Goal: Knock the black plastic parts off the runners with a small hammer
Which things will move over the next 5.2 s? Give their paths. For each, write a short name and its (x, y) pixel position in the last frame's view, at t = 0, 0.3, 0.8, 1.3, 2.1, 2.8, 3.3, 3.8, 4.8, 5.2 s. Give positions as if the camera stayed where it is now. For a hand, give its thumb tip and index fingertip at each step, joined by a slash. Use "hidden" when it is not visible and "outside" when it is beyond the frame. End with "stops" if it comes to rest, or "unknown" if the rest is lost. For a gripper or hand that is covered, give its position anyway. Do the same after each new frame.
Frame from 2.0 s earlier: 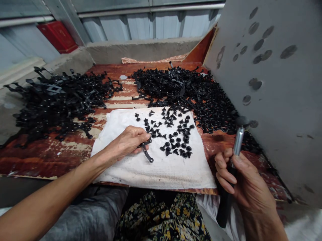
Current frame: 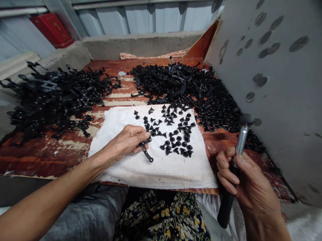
small hammer with yellow tip: (237, 158) (250, 159) (267, 163) (261, 167) (243, 159) (205, 159) (175, 141) (186, 137) (199, 168) (185, 167)
black plastic scissor-link piece: (143, 145) (144, 144) (145, 143) (147, 142) (142, 142) (140, 142) (140, 143) (139, 144) (147, 167) (137, 176)
right hand: (237, 155)/(232, 156) (255, 153)/(242, 154) (270, 157)/(246, 152) (255, 158)/(243, 159) (238, 157)/(233, 157) (200, 158)/(192, 139) (189, 153)/(168, 132) (190, 152)/(169, 127) (202, 174)/(186, 150) (195, 179)/(174, 155)

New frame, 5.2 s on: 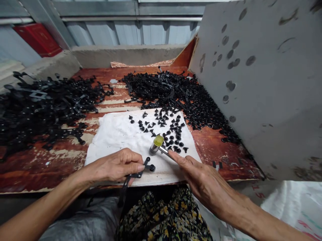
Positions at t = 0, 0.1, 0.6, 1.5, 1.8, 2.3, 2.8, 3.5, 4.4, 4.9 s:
small hammer with yellow tip: (177, 160) (176, 161) (194, 165) (195, 166) (195, 165) (194, 165) (192, 165) (188, 158) (177, 155) (176, 156)
black plastic scissor-link piece: (136, 173) (135, 173) (144, 163) (146, 161) (146, 161) (146, 161) (145, 160) (144, 162) stops
left hand: (148, 168)/(135, 177) (149, 166)/(135, 176) (158, 158)/(143, 165) (158, 156)/(144, 163) stops
right hand: (186, 169)/(167, 151) (185, 169)/(167, 150) (193, 168)/(185, 148) (194, 169)/(186, 148) (194, 168)/(187, 147) (193, 168)/(186, 148) (193, 168)/(181, 147) (196, 171)/(177, 147) (194, 171)/(172, 148) (190, 167)/(172, 147)

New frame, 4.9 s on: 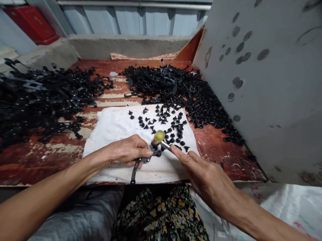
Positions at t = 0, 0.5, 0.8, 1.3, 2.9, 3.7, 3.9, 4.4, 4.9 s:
small hammer with yellow tip: (178, 155) (188, 168) (197, 164) (200, 168) (206, 165) stops
black plastic scissor-link piece: (143, 159) (163, 177) (167, 153) (152, 161) (148, 148) stops
left hand: (159, 155)/(143, 159) (166, 166)/(157, 161) (152, 165)/(157, 156) (164, 148)/(159, 152) (159, 140)/(155, 144) (159, 140)/(154, 144) (157, 139)/(153, 144) (158, 139)/(156, 144) (155, 141)/(153, 144)
right hand: (192, 166)/(174, 146) (176, 168)/(177, 168) (185, 158)/(185, 159) (191, 163)/(187, 164) (197, 158)/(194, 159) (196, 158)/(194, 159) (197, 158)/(194, 159) (197, 158)/(194, 160) (198, 159)/(191, 157)

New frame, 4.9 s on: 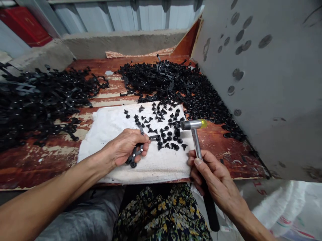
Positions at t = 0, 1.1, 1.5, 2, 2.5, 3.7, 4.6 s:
small hammer with yellow tip: (200, 163) (188, 148) (178, 148) (172, 162) (199, 167) (199, 167) (179, 155)
black plastic scissor-link piece: (139, 147) (140, 150) (139, 149) (119, 154) (146, 159) stops
left hand: (150, 141)/(147, 143) (150, 142)/(147, 143) (148, 138)/(146, 140) (134, 145)/(125, 149) (154, 158)/(149, 166) (155, 158)/(149, 166) (152, 156)/(141, 165)
right hand: (194, 157)/(188, 156) (197, 163)/(178, 136) (195, 164)/(172, 141) (187, 174)/(163, 152) (197, 168)/(191, 147) (198, 166)/(190, 146) (193, 168)/(172, 147)

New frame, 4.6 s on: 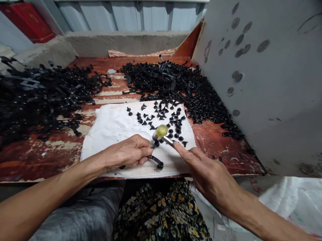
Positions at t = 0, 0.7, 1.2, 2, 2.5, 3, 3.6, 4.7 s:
small hammer with yellow tip: (181, 150) (188, 153) (189, 157) (209, 144) (209, 144) (210, 144) (210, 145) (211, 146)
black plastic scissor-link piece: (148, 155) (149, 157) (149, 156) (91, 104) (74, 96) stops
black plastic scissor-link piece: hidden hidden hidden hidden (126, 78) (118, 97) (117, 123) (113, 118)
left hand: (155, 152)/(144, 160) (156, 153)/(144, 163) (156, 153)/(145, 163) (94, 99)/(91, 103) (129, 95)/(134, 93) (119, 99)/(119, 93) (115, 119)/(114, 117) (113, 119)/(111, 114)
right hand: (194, 163)/(175, 142) (198, 169)/(179, 143) (198, 170)/(180, 146) (208, 141)/(203, 130) unknown

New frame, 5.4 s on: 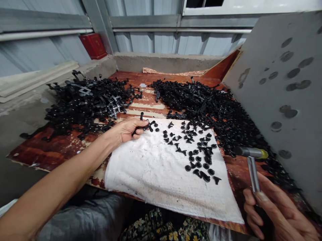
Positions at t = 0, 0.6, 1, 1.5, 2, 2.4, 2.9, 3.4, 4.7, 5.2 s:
small hammer with yellow tip: (257, 193) (256, 192) (256, 191) (256, 191) (241, 189) (180, 127) (171, 125) (171, 126) (194, 138) (178, 131)
black plastic scissor-link piece: (144, 126) (147, 124) (147, 124) (147, 124) (147, 124) (147, 122) (146, 122) (146, 122) (151, 123) (151, 123)
left hand: (151, 125)/(145, 124) (151, 123)/(146, 122) (151, 123)/(147, 122) (150, 123)/(148, 122) (151, 122)/(149, 122) (151, 123)/(146, 119) (150, 123)/(147, 120) (152, 124)/(148, 123) (154, 123)/(153, 121) (153, 123)/(148, 120)
right hand: (248, 188)/(250, 172) (246, 187)/(249, 172) (246, 187)/(249, 171) (247, 190)/(249, 172) (235, 186)/(228, 167) (185, 135)/(174, 119) (179, 133)/(167, 117) (178, 134)/(166, 119) (195, 142)/(186, 126) (185, 140)/(172, 124)

